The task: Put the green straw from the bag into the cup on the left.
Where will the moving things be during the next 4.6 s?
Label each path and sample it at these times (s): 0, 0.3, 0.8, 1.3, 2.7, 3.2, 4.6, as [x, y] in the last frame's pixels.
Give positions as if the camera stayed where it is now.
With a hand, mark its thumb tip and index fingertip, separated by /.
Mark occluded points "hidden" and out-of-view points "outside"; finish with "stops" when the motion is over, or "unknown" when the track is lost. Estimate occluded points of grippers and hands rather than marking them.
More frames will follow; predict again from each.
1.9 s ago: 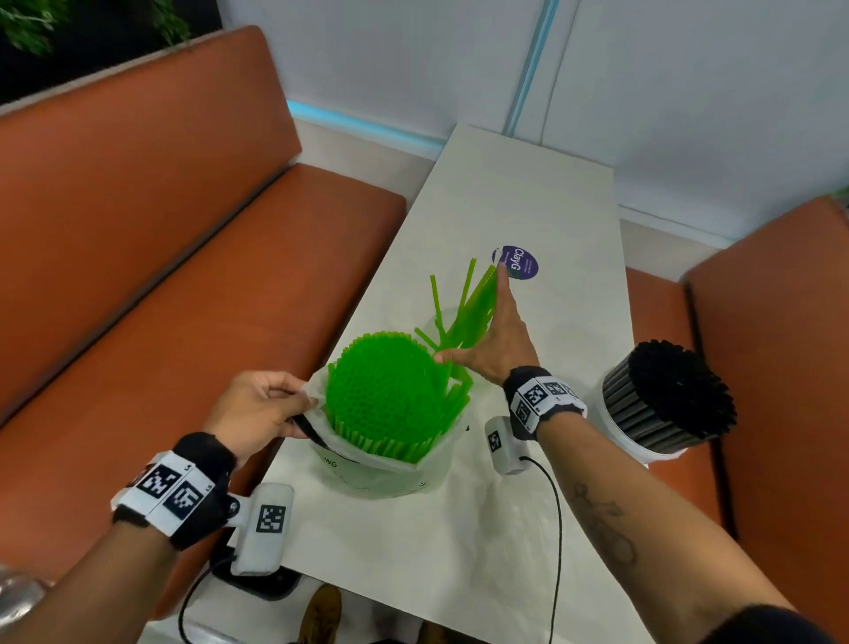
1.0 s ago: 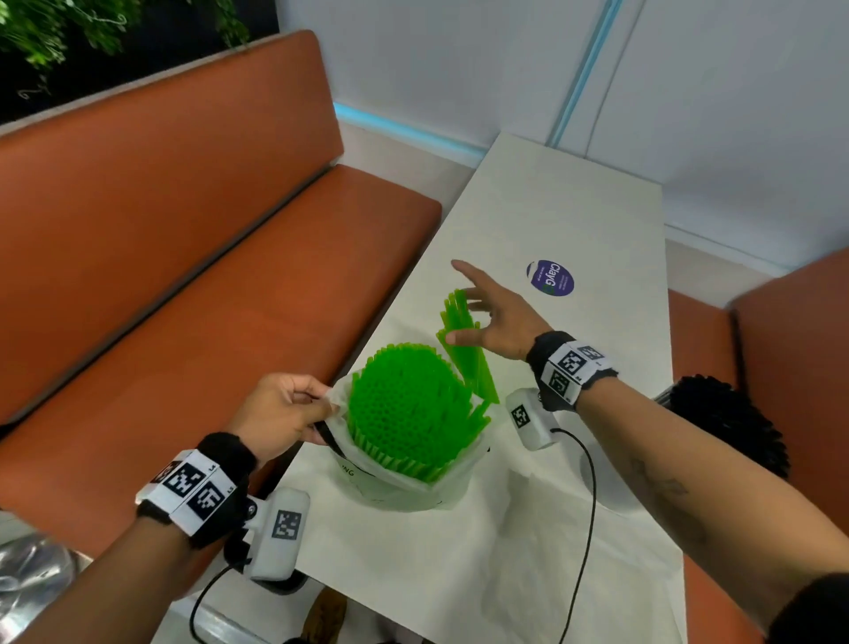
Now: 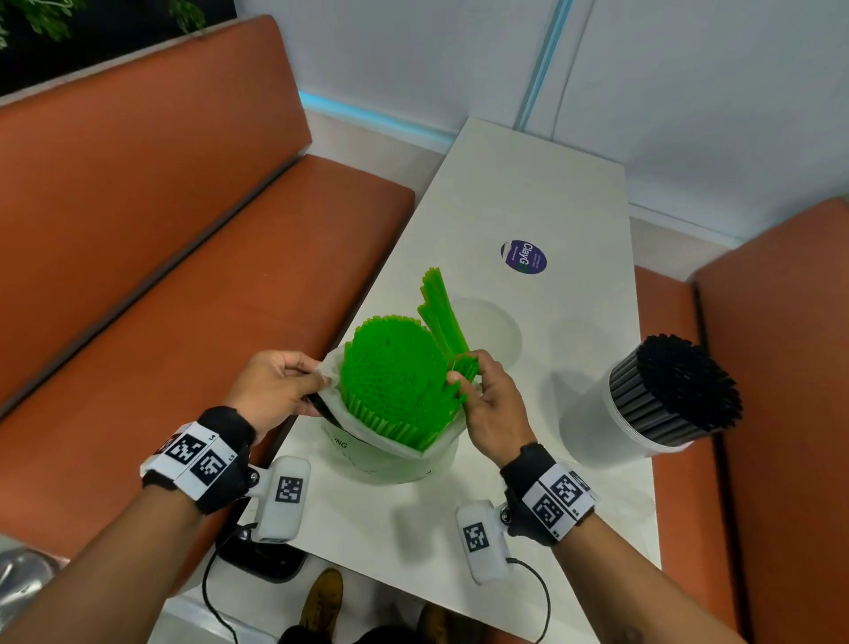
bunch of green straws: [460, 376] [449, 385] [484, 353] [635, 148] hidden hidden hidden
bunch of green straws: hidden hidden hidden hidden [450, 379] [451, 374] [466, 317]
right hand: [449, 373]/[447, 369] [434, 386]/[434, 368] [491, 313]/[485, 309] [681, 61]/[673, 55] [441, 385]/[435, 372] [441, 378]/[437, 368] [462, 311]/[469, 295]

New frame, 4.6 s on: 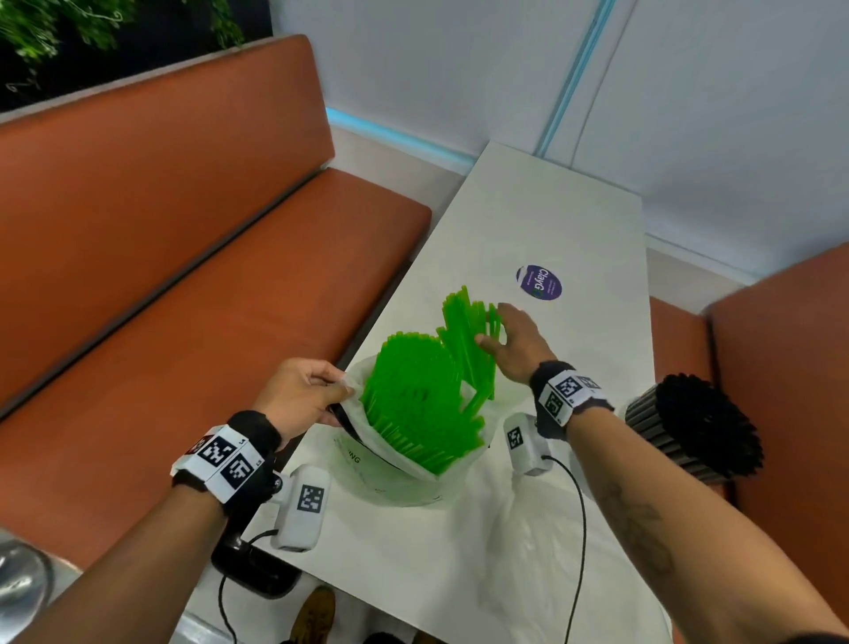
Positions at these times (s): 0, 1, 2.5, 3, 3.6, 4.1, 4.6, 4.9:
bunch of green straws: hidden hidden hidden [472, 405] [537, 341] [535, 304] hidden hidden
right hand: [479, 337]/[487, 320] [468, 387]/[462, 376] [525, 339]/[522, 318] [459, 410]/[457, 394] [566, 287]/[557, 292] [547, 248]/[545, 249] [495, 324]/[501, 295] [499, 429]/[490, 375]

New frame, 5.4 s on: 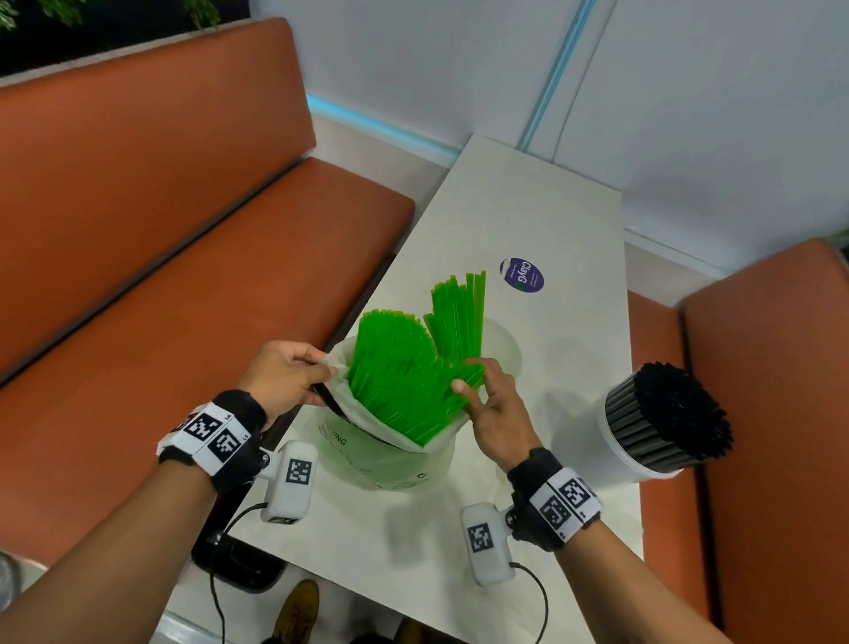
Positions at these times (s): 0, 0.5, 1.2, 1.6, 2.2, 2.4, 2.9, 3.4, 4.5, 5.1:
bunch of green straws: [462, 382] [490, 338] [594, 241] [502, 327] hidden hidden hidden hidden hidden hidden
green straw: hidden hidden [487, 385] [487, 385] [487, 385] [505, 354] hidden hidden hidden hidden
bunch of green straws: hidden hidden hidden hidden hidden hidden hidden [446, 380] [628, 217] [493, 339]
right hand: [455, 380]/[451, 370] [501, 302]/[492, 302] [650, 159]/[649, 167] [504, 288]/[508, 277] [476, 393]/[481, 321] [498, 338]/[489, 336] [475, 407]/[464, 358] [430, 383]/[425, 375] [709, 127]/[710, 127] [527, 313]/[541, 300]

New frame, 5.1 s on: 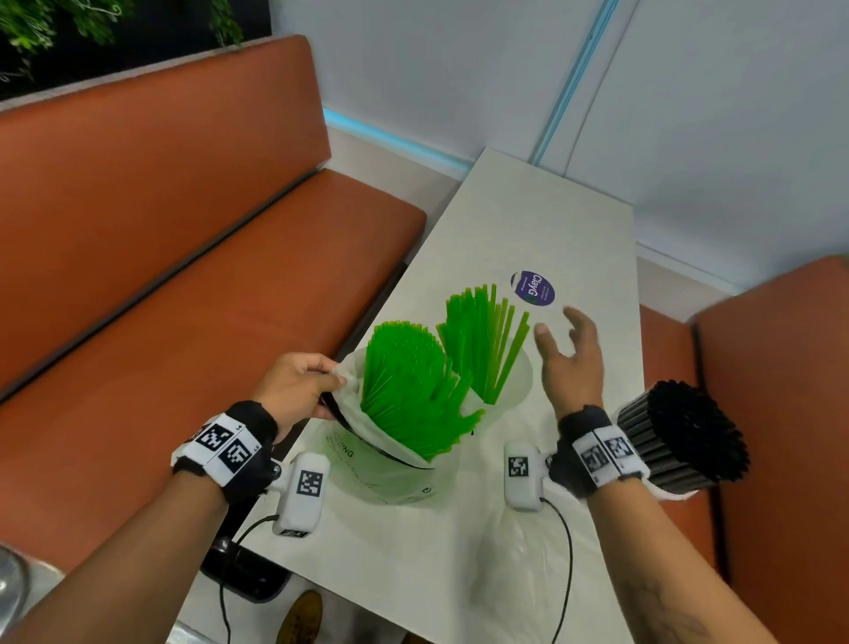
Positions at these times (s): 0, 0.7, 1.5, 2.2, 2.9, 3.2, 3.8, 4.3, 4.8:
plastic bag of green straws: [402, 418] [414, 435] [418, 441] [418, 439] stops
bunch of green straws: hidden hidden hidden [513, 417] [625, 312] [613, 266] hidden hidden hidden
bunch of green straws: hidden hidden hidden hidden hidden hidden hidden [490, 432] [504, 416]
left hand: [341, 382]/[345, 382] [344, 411]/[358, 399] [340, 432]/[345, 407] [341, 428]/[347, 411] [343, 432]/[352, 412] [343, 433]/[353, 414] [340, 433]/[349, 415] [343, 427]/[350, 405] [345, 423]/[353, 401]
right hand: [539, 328]/[553, 315] [488, 424]/[476, 412] [522, 460]/[511, 418] [511, 400]/[501, 400] [690, 229]/[683, 230] [653, 200]/[651, 204] [511, 331]/[521, 307] [466, 438]/[477, 408] [497, 405]/[486, 402]

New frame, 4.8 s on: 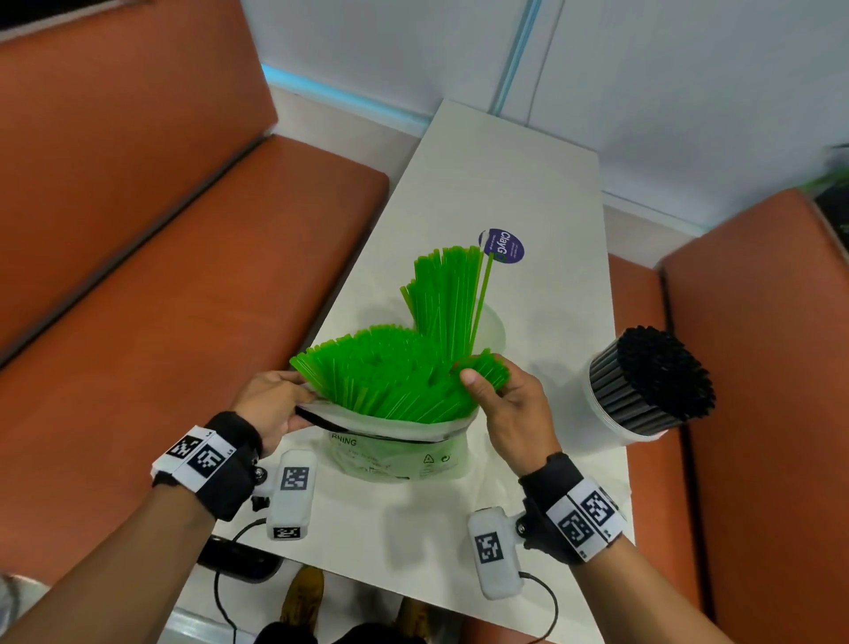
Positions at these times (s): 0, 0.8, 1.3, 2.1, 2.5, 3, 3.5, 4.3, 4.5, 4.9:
plastic bag of green straws: [393, 405] [393, 406] [392, 408] [388, 408] [392, 407] [392, 408] [392, 409] [418, 418] [414, 416] [415, 408]
bunch of green straws: [475, 380] [625, 190] [479, 321] hidden hidden hidden hidden hidden hidden hidden
bunch of green straws: hidden hidden hidden [464, 400] [496, 375] [594, 214] [487, 322] hidden hidden hidden
left hand: [313, 404]/[320, 380] [315, 408]/[318, 388] [311, 408]/[314, 389] [312, 408]/[319, 390] [314, 406]/[315, 388] [316, 405]/[318, 385] [316, 408]/[325, 388] [347, 413]/[342, 418] [371, 455]/[369, 466] [342, 433]/[347, 427]
right hand: [466, 370]/[456, 367] [693, 83]/[664, 100] [472, 298]/[487, 278] [459, 409]/[452, 387] [508, 348]/[493, 349] [639, 133]/[625, 140] [484, 298]/[497, 276] [492, 372]/[457, 362] [457, 384]/[430, 359] [474, 381]/[444, 363]

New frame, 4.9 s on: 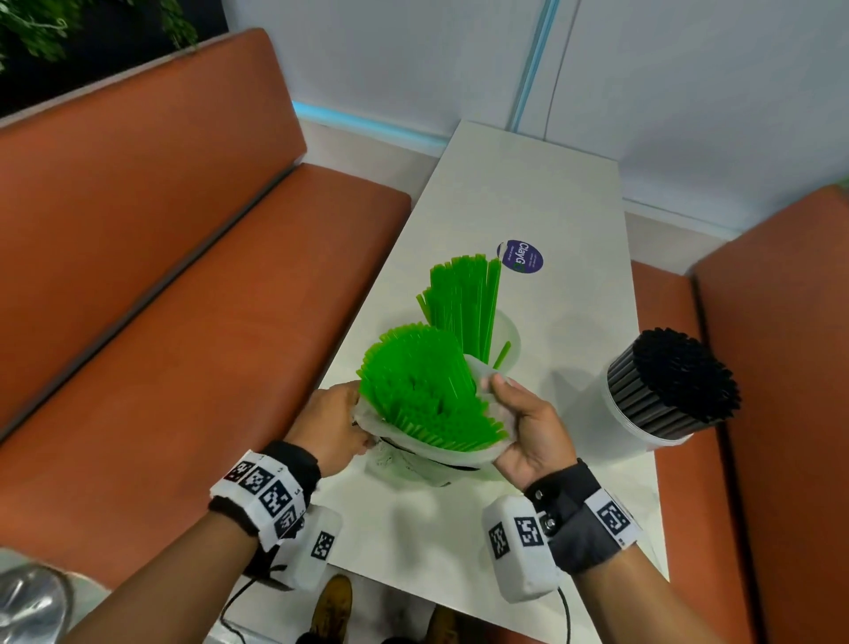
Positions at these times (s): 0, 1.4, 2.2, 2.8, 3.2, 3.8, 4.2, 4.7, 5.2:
plastic bag of green straws: [430, 409] [449, 429] [442, 430] [439, 441] [440, 449] [442, 452] [443, 443] [440, 441] [457, 433]
left hand: [361, 435]/[366, 427] [384, 455]/[404, 453] [381, 445]/[389, 452] [385, 446]/[403, 459] [394, 439]/[410, 433] [399, 414]/[422, 433] [410, 427]/[425, 436] [396, 438]/[402, 440] [387, 445]/[396, 450]
right hand: [484, 382]/[456, 365] [514, 396]/[488, 399] [410, 466]/[450, 319] [404, 421]/[421, 399] [420, 424]/[424, 398] [430, 424]/[428, 400] [433, 408]/[433, 394] [432, 402]/[431, 379] [502, 457]/[500, 386]

